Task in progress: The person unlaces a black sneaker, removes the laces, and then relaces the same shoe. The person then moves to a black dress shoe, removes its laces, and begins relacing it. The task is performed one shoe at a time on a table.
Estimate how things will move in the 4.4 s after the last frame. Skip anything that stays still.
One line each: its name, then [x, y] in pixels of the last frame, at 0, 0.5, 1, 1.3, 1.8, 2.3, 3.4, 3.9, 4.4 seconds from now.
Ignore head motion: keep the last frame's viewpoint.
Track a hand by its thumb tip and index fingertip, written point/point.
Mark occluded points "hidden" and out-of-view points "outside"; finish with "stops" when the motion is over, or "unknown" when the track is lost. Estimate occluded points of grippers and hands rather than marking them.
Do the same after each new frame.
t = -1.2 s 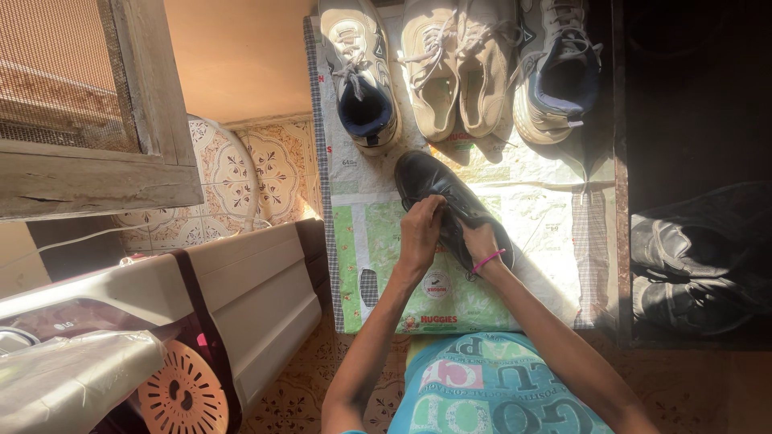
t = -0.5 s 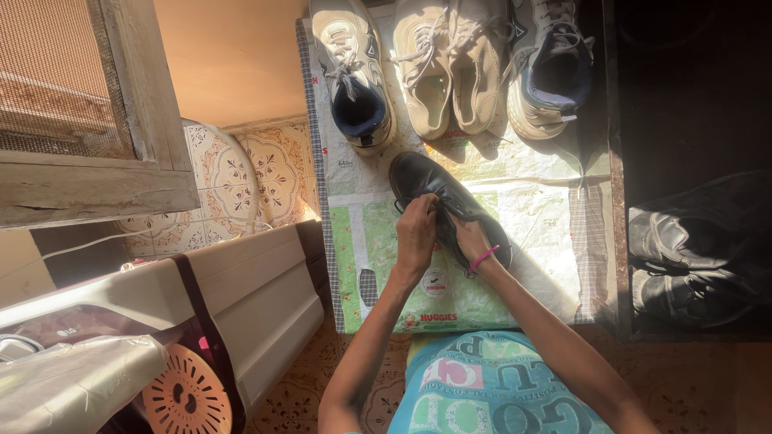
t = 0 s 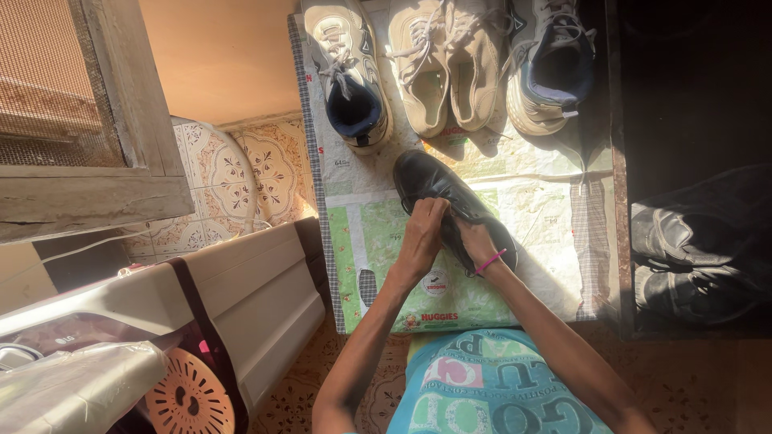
black dress shoe: [452, 209] [453, 213] [449, 220] [449, 220] [459, 207] [459, 205] [460, 219] [463, 232] [463, 236]
black shoelace: [443, 199] [439, 210] [444, 223] [448, 225] [444, 198] [446, 194] [460, 225] [463, 224] [455, 234]
left hand: [437, 222]/[447, 207] [439, 226]/[433, 213] [448, 246]/[451, 235] [449, 250]/[449, 240] [440, 217]/[440, 208] [441, 221]/[447, 207] [458, 255]/[463, 246] [479, 236]/[475, 232] [439, 266]/[435, 263]
right hand: [450, 208]/[442, 205] [466, 233]/[463, 226] [462, 243]/[460, 237] [462, 240]/[461, 252] [474, 228]/[467, 218] [460, 208]/[457, 209] [490, 237]/[493, 215] [490, 229]/[485, 219] [490, 232]/[484, 214]

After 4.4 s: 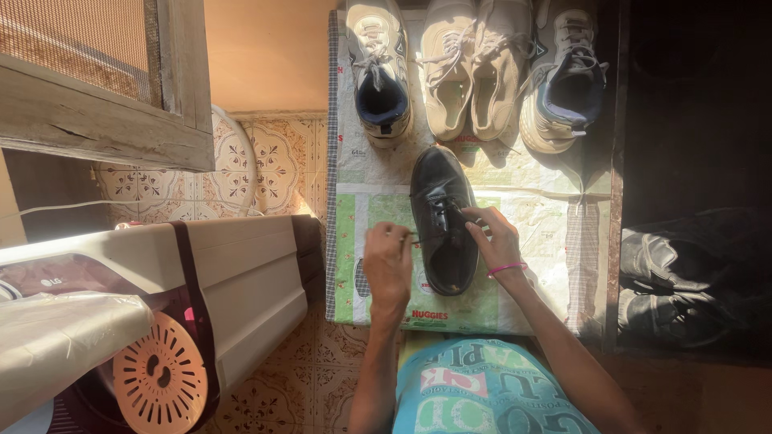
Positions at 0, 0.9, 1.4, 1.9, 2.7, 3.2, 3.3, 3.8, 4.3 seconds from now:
black dress shoe: [443, 221] [441, 217] [441, 214] [444, 214] [441, 213] [442, 215] [443, 214] [447, 212] [437, 199]
black shoelace: [435, 217] [440, 205] [443, 203] [447, 205] [445, 204] [445, 205] [444, 205] [447, 191] [439, 186]
left hand: [414, 244]/[411, 240] [458, 222]/[456, 218] [456, 219]/[456, 217] [453, 220]/[445, 216] [452, 218]/[444, 215] [453, 227]/[449, 216] [450, 225]/[447, 214] [442, 191]/[448, 185] [428, 207]/[432, 195]
right hand: [468, 225]/[466, 207] [469, 220]/[464, 208] [470, 218]/[463, 212] [460, 218]/[459, 212] [460, 216]/[461, 208] [462, 220]/[465, 211] [470, 216]/[473, 205] [469, 227]/[484, 191] [450, 236]/[452, 218]

